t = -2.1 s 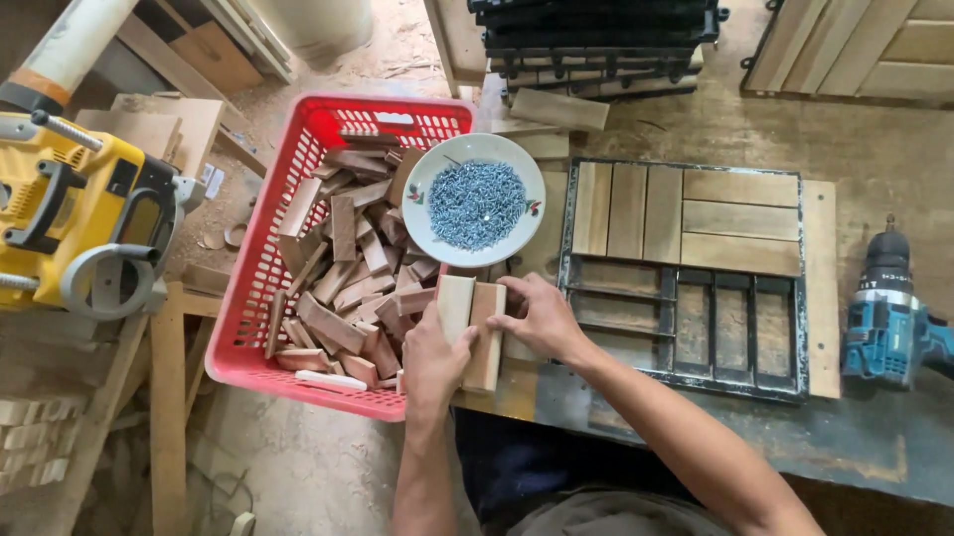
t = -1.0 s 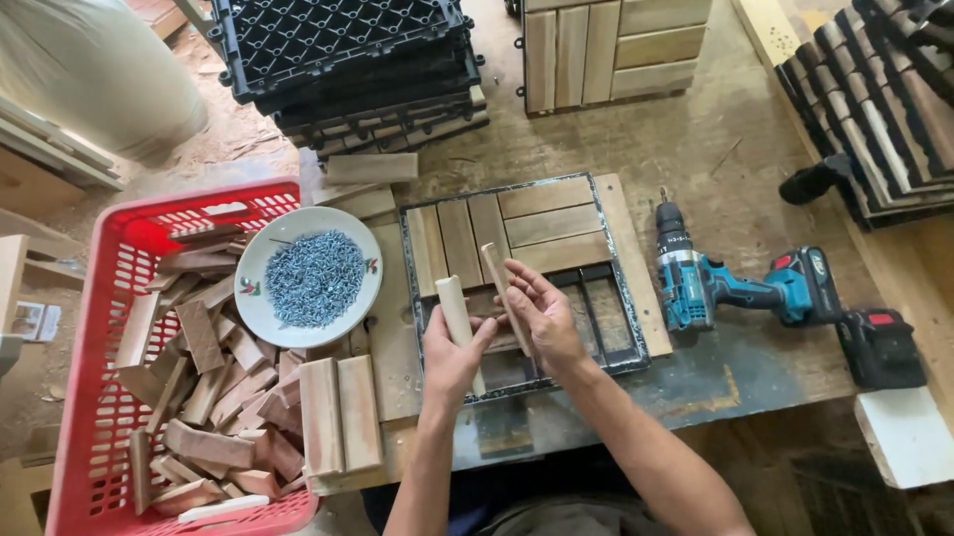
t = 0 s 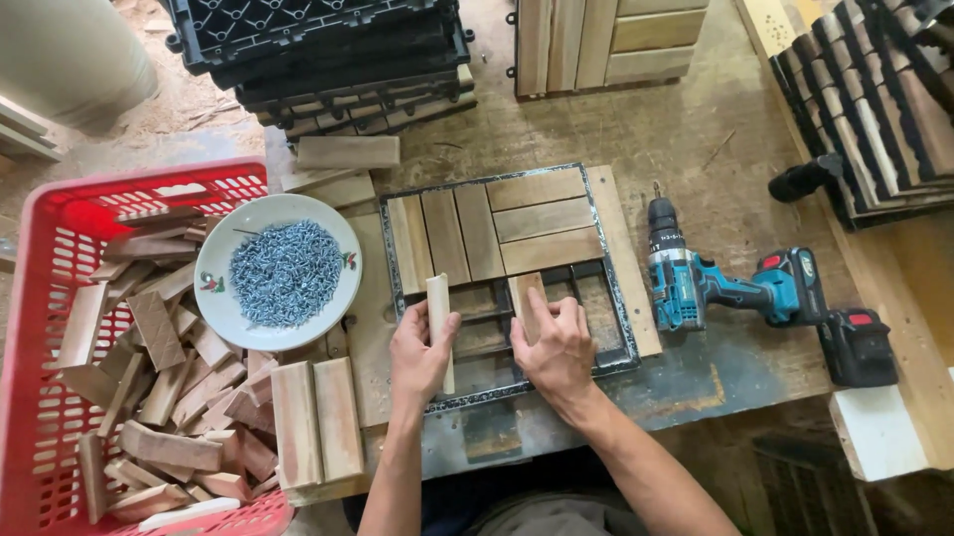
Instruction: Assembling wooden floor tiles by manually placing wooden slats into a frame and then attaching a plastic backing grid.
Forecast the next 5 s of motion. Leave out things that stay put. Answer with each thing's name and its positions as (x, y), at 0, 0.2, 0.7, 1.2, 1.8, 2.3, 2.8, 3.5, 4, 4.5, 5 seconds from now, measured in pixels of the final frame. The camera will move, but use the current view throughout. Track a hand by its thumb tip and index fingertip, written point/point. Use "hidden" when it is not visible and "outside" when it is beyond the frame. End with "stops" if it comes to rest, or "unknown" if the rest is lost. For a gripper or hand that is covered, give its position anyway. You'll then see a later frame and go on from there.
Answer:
tan-brown wooden slat: (532, 316) (534, 318) (534, 330) (531, 319) (460, 306) stops
pale cream wooden slat: (440, 328) (445, 329) (448, 330) (446, 329) (382, 357) (395, 358) (398, 357) (405, 356) (456, 339) (459, 350) (471, 378)
left hand: (456, 316)/(436, 303) (463, 317)/(440, 305) (469, 318)/(441, 307) (465, 317)/(439, 305) (370, 340)/(368, 328) (389, 341)/(386, 326) (394, 344)/(389, 326) (393, 342)/(378, 328) (434, 337)/(422, 320) (417, 367)/(417, 341) (441, 413)/(412, 351)
right hand: (517, 322)/(531, 296) (515, 323)/(527, 297) (527, 290)/(529, 255) (509, 332)/(527, 287) (467, 321)/(440, 317) (459, 321)/(435, 319) (463, 351)/(433, 310) (443, 301)/(429, 248) (478, 333)/(454, 336) (497, 353)/(475, 340) (502, 391)/(486, 363)

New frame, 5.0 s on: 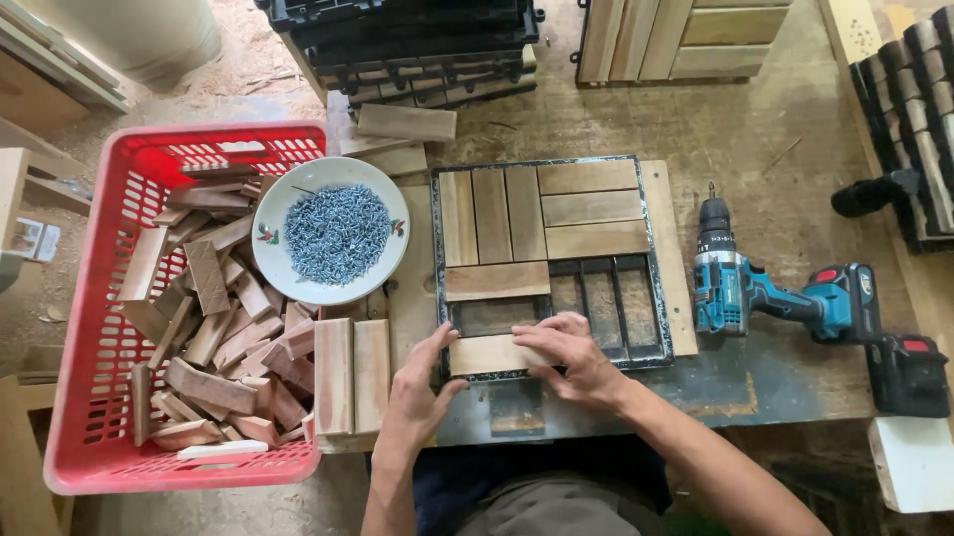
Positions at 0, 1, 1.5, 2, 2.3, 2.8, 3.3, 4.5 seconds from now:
pinkish streaked wooden slat: (334, 375) (334, 375) (334, 375) (334, 375) (334, 375) (334, 375) (334, 375) (382, 356)
left hand: (467, 384)/(446, 320) (478, 387)/(469, 336) (527, 397)/(474, 319) (511, 382)/(475, 321) (500, 382)/(445, 344) (502, 383)/(447, 345) (478, 376)/(463, 334) (402, 370)/(376, 332)
right hand: (528, 370)/(516, 340) (540, 371)/(534, 340) (534, 368)/(538, 302) (538, 375)/(539, 319) (550, 375)/(553, 322) (545, 371)/(546, 328) (546, 371)/(546, 326) (414, 382)/(400, 325)

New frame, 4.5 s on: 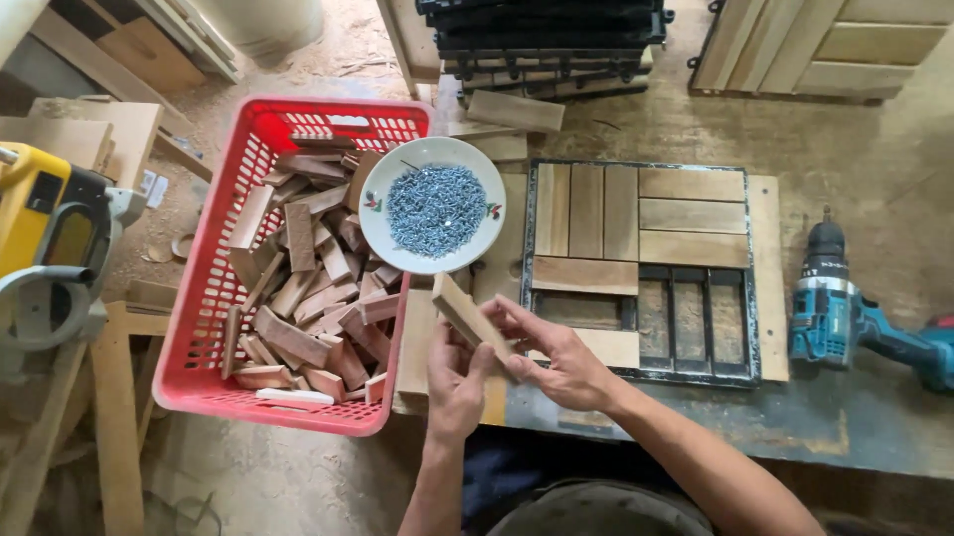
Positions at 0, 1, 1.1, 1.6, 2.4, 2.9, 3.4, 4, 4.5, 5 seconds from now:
pinkish streaked wooden slat: (475, 328) (586, 307) stops
light brown wooden slat: hidden (420, 341) (420, 341) (420, 341) (420, 341) (420, 341) (420, 341) (423, 333) (540, 308) (651, 324)
beige and brown wooden slat: (454, 347) (454, 347) (454, 347) (454, 347) (454, 347) (454, 347) (454, 347) (474, 326) stops
left hand: (495, 343)/(474, 303) (556, 346)/(537, 296) (558, 348)/(540, 299) (557, 337)/(540, 294) (586, 345)/(558, 291) (604, 351)/(577, 283) (430, 356)/(392, 331) (422, 346)/(407, 338) (559, 351)/(521, 288) (650, 390)/(630, 293)
right hand: (503, 357)/(495, 301) (622, 343)/(631, 304) (619, 351)/(632, 306) (613, 345)/(634, 306) (585, 352)/(624, 301) (584, 348)/(618, 292) (480, 393)/(479, 301) (476, 393)/(470, 287) (568, 324)/(533, 299) (671, 332)/(633, 312)

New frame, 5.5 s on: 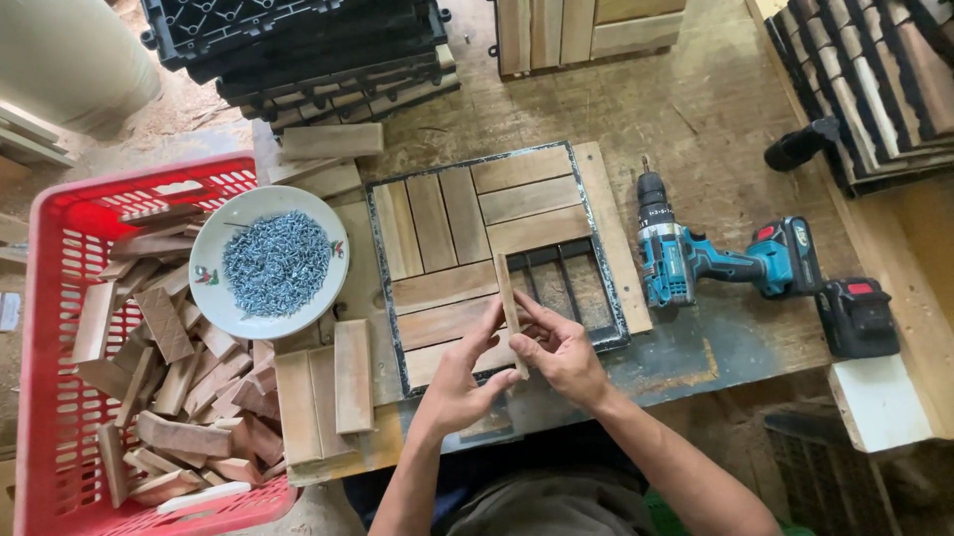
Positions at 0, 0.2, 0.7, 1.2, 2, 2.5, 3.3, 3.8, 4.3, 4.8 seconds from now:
light brown wooden slat: (510, 316) (516, 314) (533, 312) (524, 323) (595, 288) stops
left hand: (523, 373)/(499, 293) (512, 366)/(495, 292) (514, 343)/(494, 283) (507, 331)/(487, 277) (523, 345)/(501, 295) (585, 313)/(569, 247) (584, 326)/(566, 238) (597, 355)/(555, 235) (573, 362)/(542, 255) (379, 381)/(341, 370)
right hand: (508, 338)/(511, 290) (521, 330)/(514, 288) (559, 315)/(527, 308) (546, 333)/(529, 303) (577, 308)/(586, 287) (578, 308)/(584, 284) (596, 344)/(601, 295) (598, 349)/(606, 297) (578, 357)/(581, 282) (453, 370)/(444, 333)

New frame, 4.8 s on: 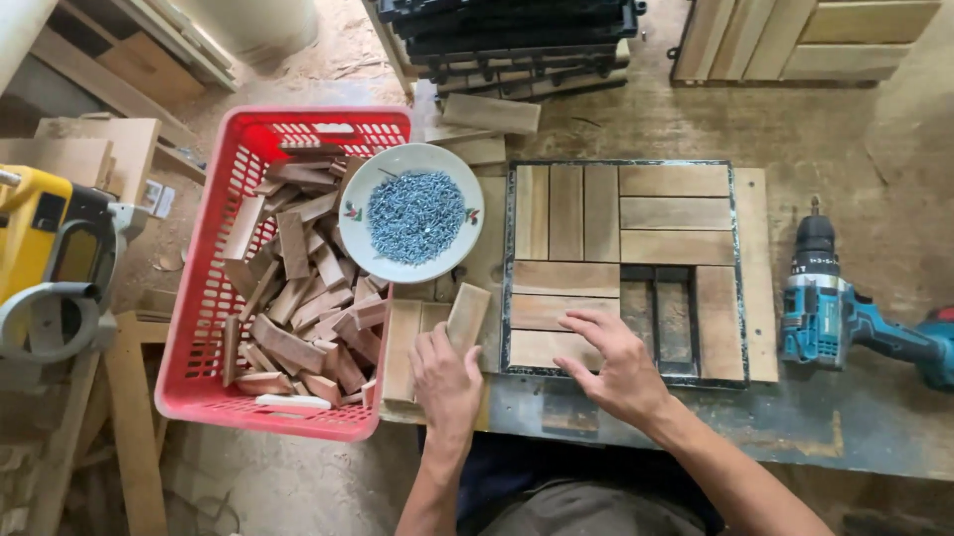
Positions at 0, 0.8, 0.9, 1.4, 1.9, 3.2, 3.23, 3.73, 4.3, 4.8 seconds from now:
beige and brown wooden slat: (462, 331) (613, 339) (627, 342) (689, 328) (679, 313) stops
plain beige wooden slat: (401, 350) (401, 350) (401, 350) (401, 350) (401, 350) (401, 350) (401, 350) (418, 343) (655, 318) (638, 313)
left hand: (476, 347)/(446, 327) (600, 328)/(614, 303) (617, 334)/(632, 302) (626, 354)/(608, 302) (598, 346)/(580, 302) (433, 349)/(389, 327) (430, 353)/(389, 331) (421, 342)/(414, 326) (589, 354)/(562, 291) (588, 361)/(569, 290)
right hand: (559, 359)/(560, 321) (614, 362)/(612, 319) (627, 358)/(630, 312) (671, 307)/(704, 281) (653, 297)/(680, 276) (565, 357)/(558, 335) (553, 356)/(546, 335) (495, 351)/(478, 324) (642, 332)/(649, 301) (608, 313)/(637, 278)

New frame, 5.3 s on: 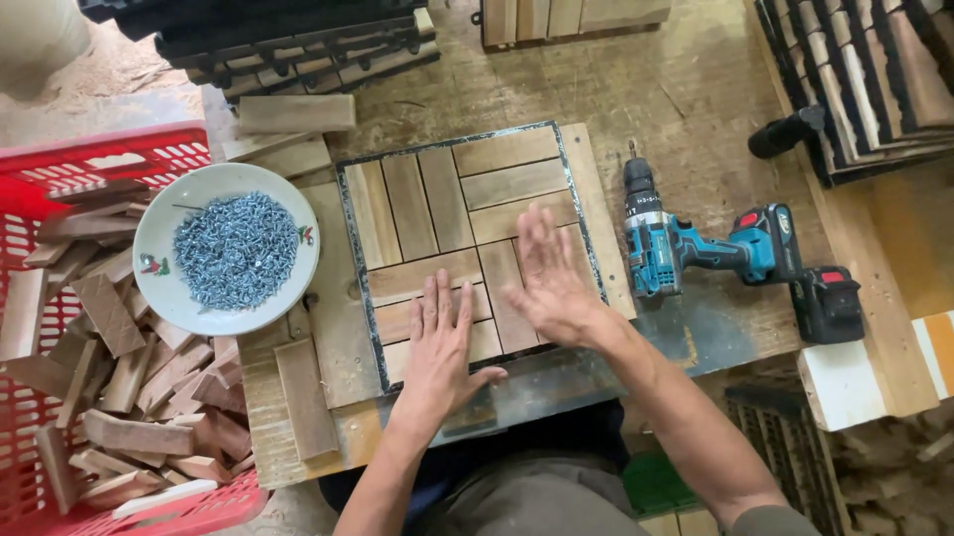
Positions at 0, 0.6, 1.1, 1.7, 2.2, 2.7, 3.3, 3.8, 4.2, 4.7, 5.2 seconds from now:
left hand: (507, 377)/(468, 281) (519, 332)/(497, 284) (516, 306)/(528, 298) (521, 313)/(527, 305) (449, 290)/(414, 255) (458, 325)/(400, 264) (480, 247)/(422, 187) (471, 225)/(441, 178) (485, 225)/(434, 176) (407, 300)/(363, 245) (208, 397)/(185, 395)
right hand: (509, 295)/(516, 222) (478, 226)/(488, 180) (338, 83)/(334, 41) (331, 78)/(323, 42) (436, 159)/(432, 127) (442, 238)/(453, 188) (500, 193)/(521, 137) (492, 217)/(502, 159) (361, 363)/(369, 352) (452, 250)/(436, 237) (458, 241)/(447, 216)

